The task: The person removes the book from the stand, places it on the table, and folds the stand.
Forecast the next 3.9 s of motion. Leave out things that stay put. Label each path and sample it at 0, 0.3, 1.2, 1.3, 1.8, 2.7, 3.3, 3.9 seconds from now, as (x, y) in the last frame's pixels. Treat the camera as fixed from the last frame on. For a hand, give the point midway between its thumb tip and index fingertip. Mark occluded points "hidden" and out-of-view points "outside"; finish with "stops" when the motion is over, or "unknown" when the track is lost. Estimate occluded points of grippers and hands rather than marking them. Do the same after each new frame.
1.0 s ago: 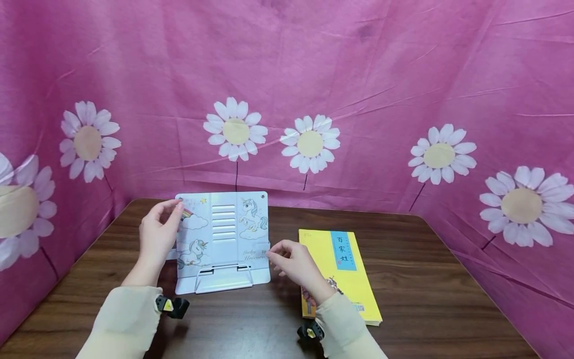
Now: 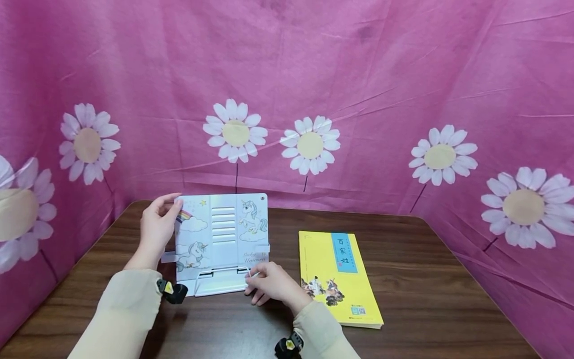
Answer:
white unicorn-print folding book stand: (222, 244) (223, 244) (224, 247) (224, 247) (226, 248) (230, 248) stops
left hand: (181, 197) (181, 197) (177, 204) (177, 206) (176, 211) (180, 211) (185, 213) (188, 217)
right hand: (248, 286) (248, 285) (255, 283) (257, 281) (261, 277) (268, 274) (272, 270) (272, 265)

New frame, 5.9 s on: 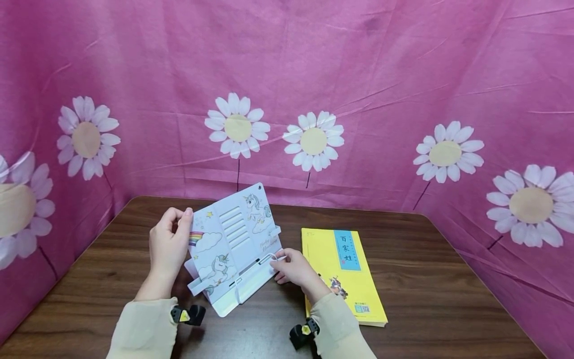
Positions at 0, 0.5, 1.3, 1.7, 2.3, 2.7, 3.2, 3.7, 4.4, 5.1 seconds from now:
left hand: (190, 217) (194, 221) (201, 226) (203, 223) (208, 221) (208, 222) (207, 225) (210, 226) (213, 225) (214, 224)

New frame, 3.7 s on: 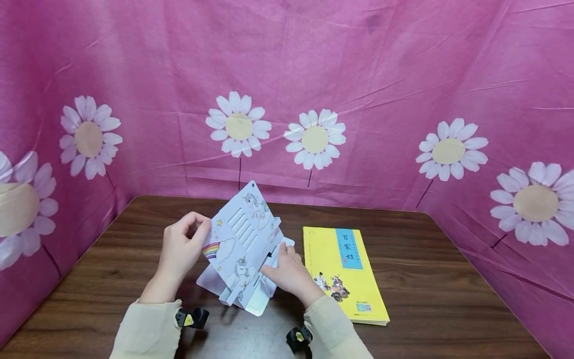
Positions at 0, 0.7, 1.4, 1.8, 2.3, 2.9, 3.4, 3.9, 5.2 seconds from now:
left hand: (211, 225) (214, 224) (215, 223) (216, 222) (212, 219) (205, 211) (215, 218) (219, 226) (221, 229)
right hand: (279, 257) (279, 257) (279, 257) (279, 255) (282, 251) (297, 231) (292, 237) (285, 244) (278, 261)

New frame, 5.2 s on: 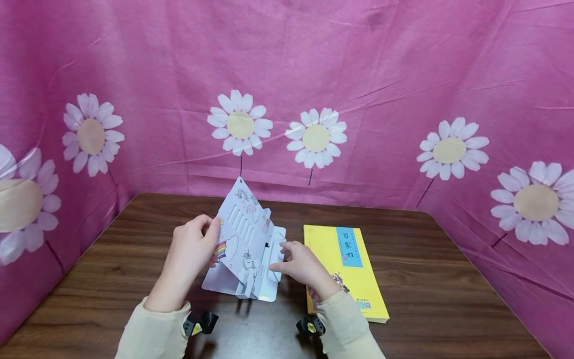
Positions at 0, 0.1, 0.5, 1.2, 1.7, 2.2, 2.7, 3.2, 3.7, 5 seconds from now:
white unicorn-print folding book stand: (247, 242) (247, 242) (247, 244) (250, 244) (247, 245) (254, 243) (277, 238) (285, 234) (285, 245) (285, 246)
left hand: (222, 227) (222, 226) (216, 220) (244, 223) (221, 222) (239, 222) (285, 241) (303, 255) (258, 235) (251, 258)
right hand: (279, 258) (280, 257) (298, 237) (335, 216) (337, 225) (324, 232) (315, 232) (293, 239) (302, 233) (301, 233)

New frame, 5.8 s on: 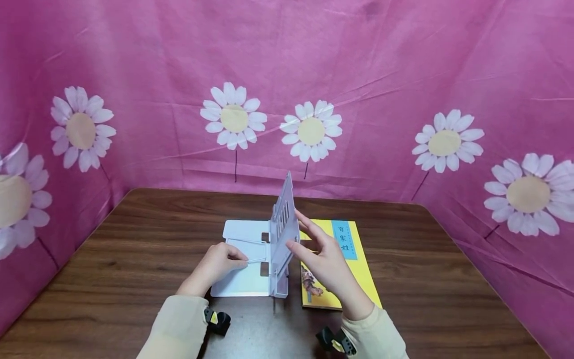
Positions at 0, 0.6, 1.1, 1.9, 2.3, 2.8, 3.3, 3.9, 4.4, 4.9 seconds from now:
white unicorn-print folding book stand: (280, 241) (280, 241) (282, 238) (267, 244) (264, 242) (262, 242) (252, 243) (241, 248) (236, 253) (234, 254)
left hand: (251, 266) (251, 261) (282, 224) (271, 219) (265, 221) (261, 219) (238, 221) (208, 242) (192, 258) (191, 270)
right hand: (295, 228) (295, 228) (291, 229) (274, 248) (276, 252) (282, 259) (280, 268) stops

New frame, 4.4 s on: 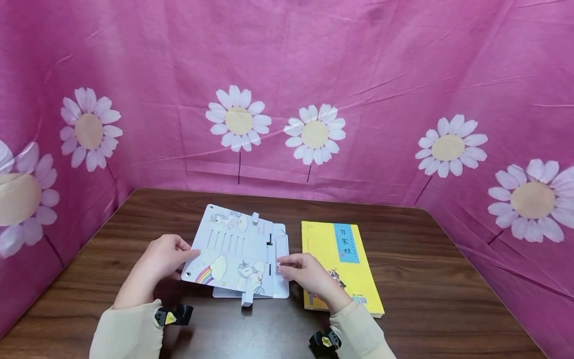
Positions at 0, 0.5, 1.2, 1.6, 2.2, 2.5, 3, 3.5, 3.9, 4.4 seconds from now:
left hand: (195, 258) (194, 270) stops
right hand: (281, 269) (280, 270) (278, 266) (278, 265) (271, 271) (272, 270) (266, 277) (262, 287) (261, 288) unknown

